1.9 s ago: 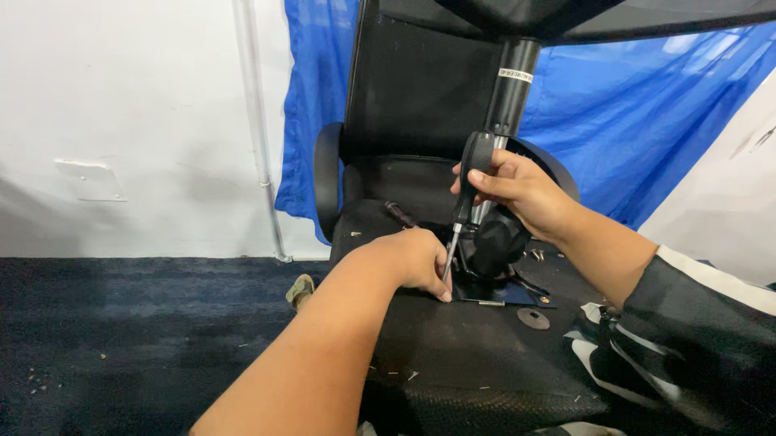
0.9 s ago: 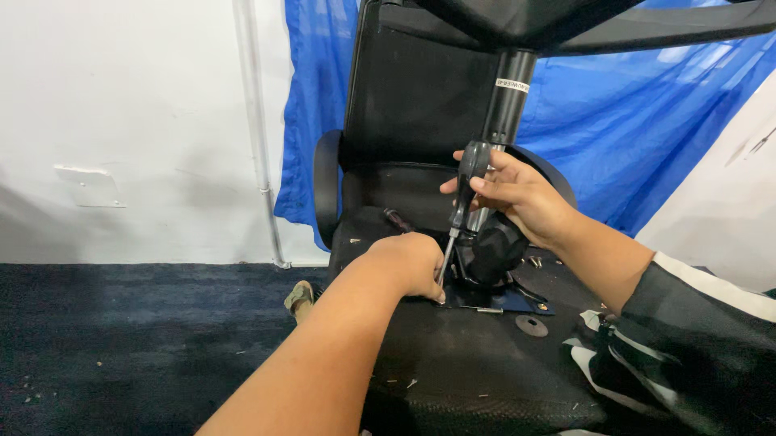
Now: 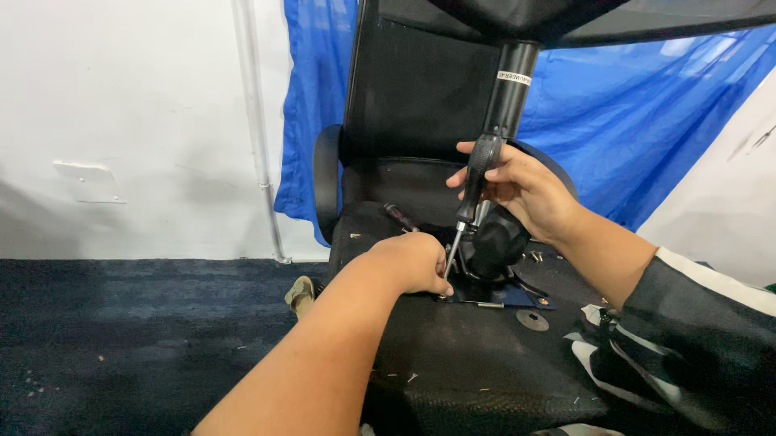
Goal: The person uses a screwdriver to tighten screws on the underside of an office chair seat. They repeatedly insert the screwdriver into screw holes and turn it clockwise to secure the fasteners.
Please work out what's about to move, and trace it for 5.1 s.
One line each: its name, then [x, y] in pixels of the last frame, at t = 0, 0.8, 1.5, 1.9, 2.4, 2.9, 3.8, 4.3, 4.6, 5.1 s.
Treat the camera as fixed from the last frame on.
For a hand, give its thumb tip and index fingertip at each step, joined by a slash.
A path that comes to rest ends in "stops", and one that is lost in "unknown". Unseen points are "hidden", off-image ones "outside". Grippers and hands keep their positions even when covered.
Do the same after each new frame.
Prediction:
black-handled flathead screwdriver: [469, 201] [469, 202] [461, 203] [462, 205] [461, 205] stops
left hand: [446, 298]/[435, 279] [447, 299]/[437, 282] [444, 302]/[436, 285] [444, 302]/[438, 288] [444, 303]/[439, 286] [446, 301]/[441, 290] [444, 304]/[440, 291] [453, 183]/[436, 204] [474, 189]/[447, 184] [478, 196]/[448, 197]
right hand: [493, 170]/[460, 149] [490, 171]/[461, 149] [463, 196]/[450, 165] [470, 194]/[450, 154] [467, 198]/[444, 166] [463, 201]/[442, 174] [453, 208]/[442, 182] [450, 212]/[446, 169] [452, 211]/[446, 172] [454, 235]/[445, 192]

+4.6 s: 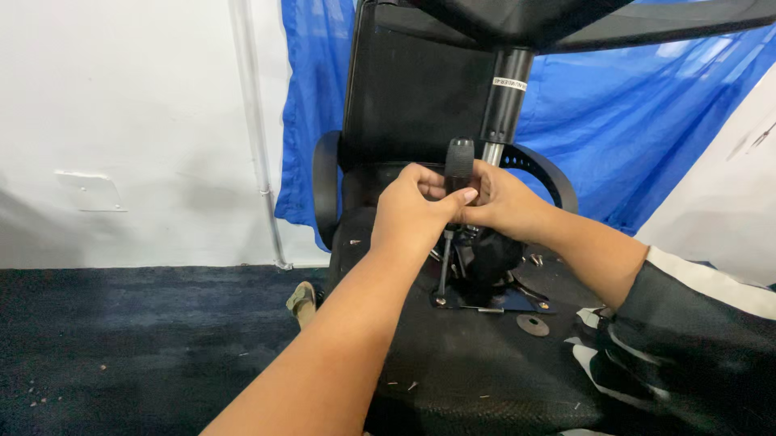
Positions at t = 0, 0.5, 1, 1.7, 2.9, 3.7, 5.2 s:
black-handled flathead screwdriver: [453, 212] [456, 213] [452, 212] [450, 212] [447, 211] [447, 213] [469, 209]
left hand: [472, 194]/[445, 189] [475, 201]/[446, 201] [465, 206]/[434, 196] [459, 208]/[440, 199] [462, 197]/[443, 193] [457, 198]/[448, 196] [444, 305]/[442, 294]
right hand: [450, 215]/[443, 176] [452, 240]/[443, 196] [452, 225]/[436, 188] [461, 220]/[434, 178] [448, 222]/[438, 178] [447, 225]/[441, 178] [465, 192]/[461, 184]

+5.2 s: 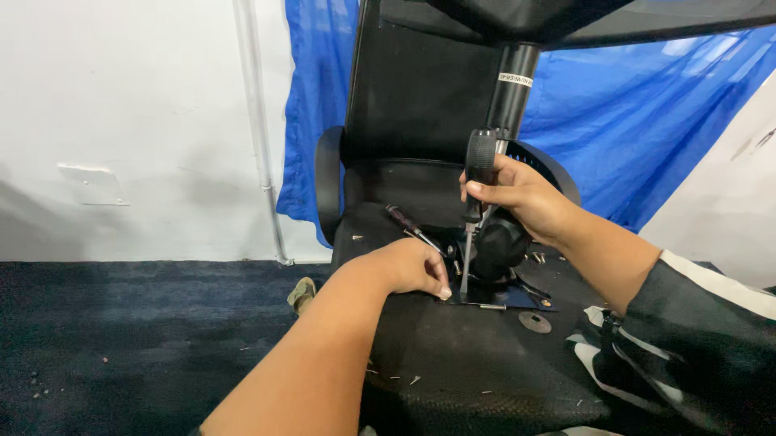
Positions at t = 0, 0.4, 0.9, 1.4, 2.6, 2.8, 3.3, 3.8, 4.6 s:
black-handled flathead screwdriver: [474, 203] [473, 205] [475, 205] [475, 208] [473, 211] [473, 212] [474, 210] [477, 204] [500, 182]
left hand: [447, 300]/[445, 289] [451, 275]/[425, 252] [469, 295]/[449, 253] [429, 293]/[367, 251] [398, 358]/[372, 308] [387, 376]/[371, 315] [354, 346]/[351, 295] [356, 366]/[358, 352] [472, 288]/[444, 243]
right hand: [470, 187]/[465, 179] [469, 192]/[465, 179] [469, 191]/[466, 179] [469, 194]/[465, 183] [469, 198]/[465, 185] [468, 200]/[464, 187] [469, 200]/[466, 183] [473, 191]/[471, 178] [498, 150]/[492, 161]

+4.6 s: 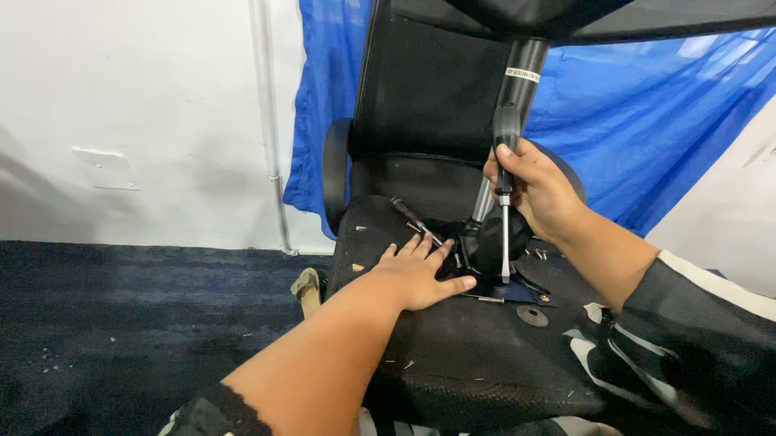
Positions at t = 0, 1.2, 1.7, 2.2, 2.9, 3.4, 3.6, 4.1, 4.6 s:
black-handled flathead screwdriver: [504, 179] [495, 187] [495, 186] [493, 188] [452, 198] [448, 194] stops
left hand: [473, 284]/[447, 240] [454, 237]/[415, 223] [426, 242]/[415, 225] [409, 237]/[411, 227] [392, 280]/[385, 272] [421, 344]/[393, 336] [428, 358]/[422, 343] [426, 370]/[418, 356] [416, 367]/[416, 352]
right hand: [503, 147]/[497, 158] [489, 155]/[488, 163] [489, 155]/[488, 161] [488, 156]/[489, 163] [459, 184]/[450, 171] [455, 173]/[443, 168] [451, 173]/[441, 171] [454, 164]/[441, 165] [453, 162]/[438, 161]

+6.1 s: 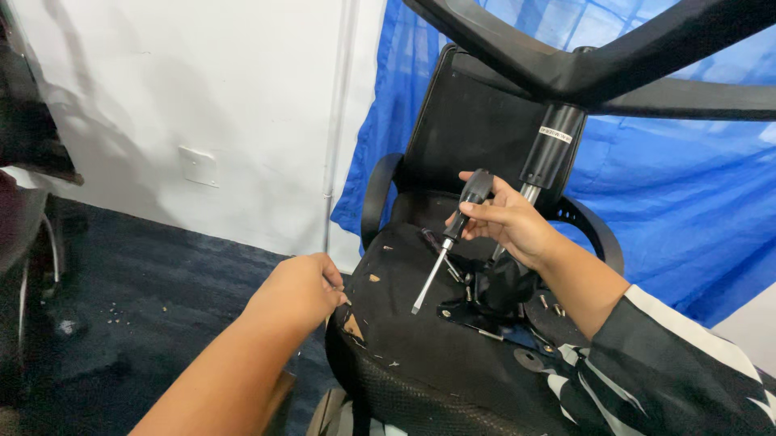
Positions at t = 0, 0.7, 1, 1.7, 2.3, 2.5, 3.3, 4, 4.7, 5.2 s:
black-handled flathead screwdriver: [456, 229] [456, 228] [455, 227] [455, 227] [453, 237] [448, 236] [439, 233] [432, 231] [464, 270] [470, 282]
left hand: [341, 300]/[332, 289] [356, 319]/[353, 312] [354, 321]/[352, 311] [353, 325]/[353, 321] [365, 318]/[367, 318] [369, 318]/[364, 305] [359, 314]/[360, 313] [368, 317]/[364, 314] stops
right hand: [465, 204]/[460, 176] [467, 205]/[463, 176] [468, 205]/[463, 175] [467, 205]/[462, 175] [476, 189]/[457, 191] [478, 185]/[458, 186] [479, 184]/[464, 179] [476, 187]/[459, 175] [523, 249]/[511, 244] [543, 264]/[514, 253]

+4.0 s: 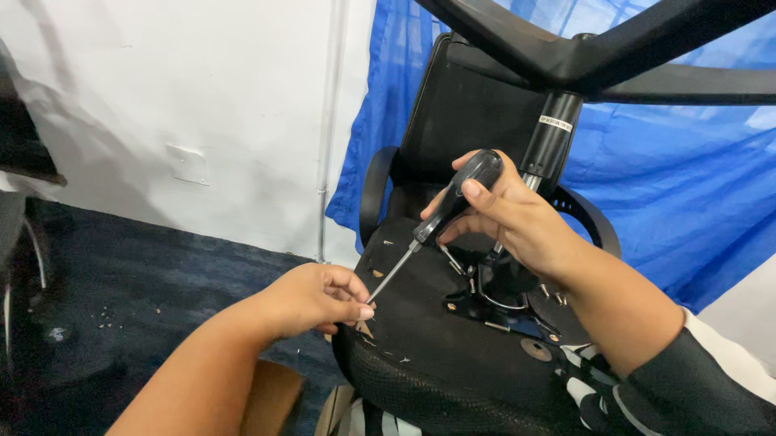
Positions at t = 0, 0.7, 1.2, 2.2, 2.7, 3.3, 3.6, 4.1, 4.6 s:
black-handled flathead screwdriver: [432, 225] [465, 264] [471, 275] [428, 226] [429, 229] [428, 227] [434, 227] [435, 231] [444, 230]
right hand: [475, 179]/[457, 167] [523, 240]/[511, 236] [543, 254]/[514, 245] [480, 185]/[455, 168] [482, 178]/[450, 173] [486, 174]/[453, 172] [501, 175]/[464, 180] [491, 177]/[458, 172] [490, 173]/[460, 174]

